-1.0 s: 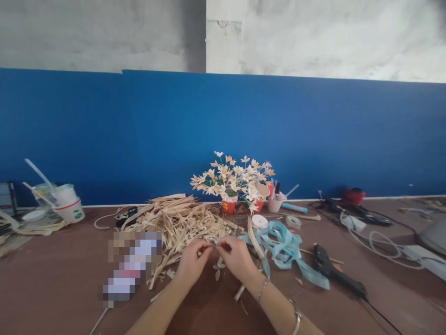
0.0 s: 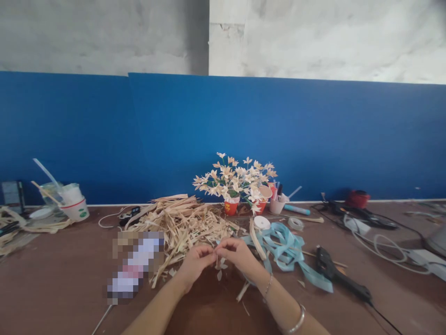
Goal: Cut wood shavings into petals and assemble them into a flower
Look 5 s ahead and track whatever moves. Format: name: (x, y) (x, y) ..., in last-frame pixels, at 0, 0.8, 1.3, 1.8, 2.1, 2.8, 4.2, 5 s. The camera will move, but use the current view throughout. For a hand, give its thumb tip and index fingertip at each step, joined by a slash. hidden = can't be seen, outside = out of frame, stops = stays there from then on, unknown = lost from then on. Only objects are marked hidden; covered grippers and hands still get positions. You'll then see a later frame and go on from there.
black hot glue gun: (335, 273) (335, 273) (335, 273) (335, 273) (335, 273) (335, 273) (330, 254) (341, 255)
small wood-shaving flower piece: (215, 249) (217, 251) (216, 249) (216, 249) (217, 249) (216, 248) (240, 271) (231, 262)
left hand: (219, 254)/(217, 263) (221, 252)/(220, 262) (222, 250)/(222, 261) (223, 252)/(222, 258) (223, 254)/(221, 257) (220, 253)/(220, 257) (237, 287)/(235, 285) (229, 264)/(228, 268)
right hand: (217, 251)/(217, 255) (218, 246)/(220, 254) (217, 247)/(218, 253) (215, 249)/(216, 246) (219, 246)/(223, 253) (219, 247)/(222, 255) (322, 260)/(326, 253) (346, 267)/(338, 256)

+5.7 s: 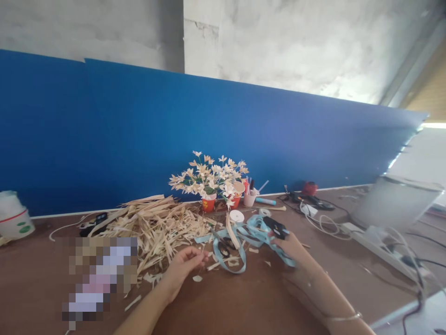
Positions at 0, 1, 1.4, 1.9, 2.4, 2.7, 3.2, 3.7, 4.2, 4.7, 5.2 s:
black hot glue gun: (277, 228) (213, 255) (213, 256) (213, 256) (213, 256) (214, 254) (274, 231) (299, 246) (301, 252) stops
small wood-shaving flower piece: (204, 250) (194, 247) stops
left hand: (204, 254)/(204, 259) (197, 249)/(197, 252) (197, 248)/(197, 252) (197, 249)/(197, 253) (197, 248)/(196, 253) (197, 248)/(198, 252) (197, 247)/(197, 253) (196, 247)/(196, 251) (194, 246)/(194, 249) (195, 247)/(195, 250) (196, 249)/(197, 253)
right hand: (272, 239)/(269, 236) (219, 262)/(215, 258) (219, 261)/(216, 258) (219, 262)/(217, 259) (218, 261)/(216, 259) (221, 260)/(218, 257) (278, 244)/(275, 231) (300, 247)/(300, 245) (213, 251)/(207, 253) (208, 243)/(204, 243) (203, 247)/(201, 248)

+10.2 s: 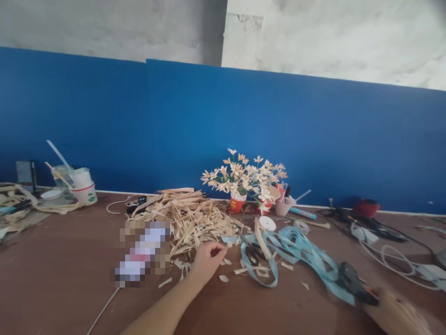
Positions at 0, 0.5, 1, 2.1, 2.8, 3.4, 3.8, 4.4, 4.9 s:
black hot glue gun: hidden hidden (344, 254) (241, 257) (241, 258) (242, 257) (242, 257) (265, 248) (292, 260)
left hand: (225, 250)/(227, 254) (225, 250)/(227, 255) (223, 247)/(225, 252) (219, 244)/(223, 247) stops

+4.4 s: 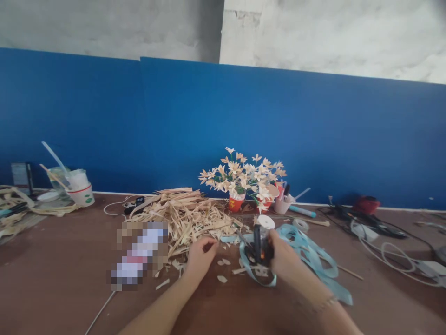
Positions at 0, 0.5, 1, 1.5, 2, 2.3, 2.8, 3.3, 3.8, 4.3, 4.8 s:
black hot glue gun: (261, 248) (289, 258) (320, 270) (354, 283) stops
small wood-shaving petal: (226, 262) (226, 262) (226, 262) (226, 262) (225, 255) (225, 252) (224, 245) (224, 247) hidden hidden hidden

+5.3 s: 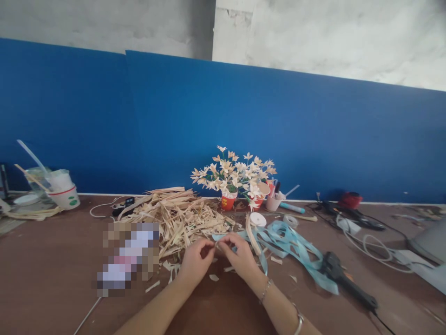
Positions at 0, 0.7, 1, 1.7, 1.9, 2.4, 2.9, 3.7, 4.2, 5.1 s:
left hand: (212, 249)/(215, 248) (211, 248)/(214, 249) (211, 249)/(215, 250) (213, 250)/(216, 252) (213, 250)/(216, 252) (215, 252)/(217, 253) (216, 251)/(219, 254) stops

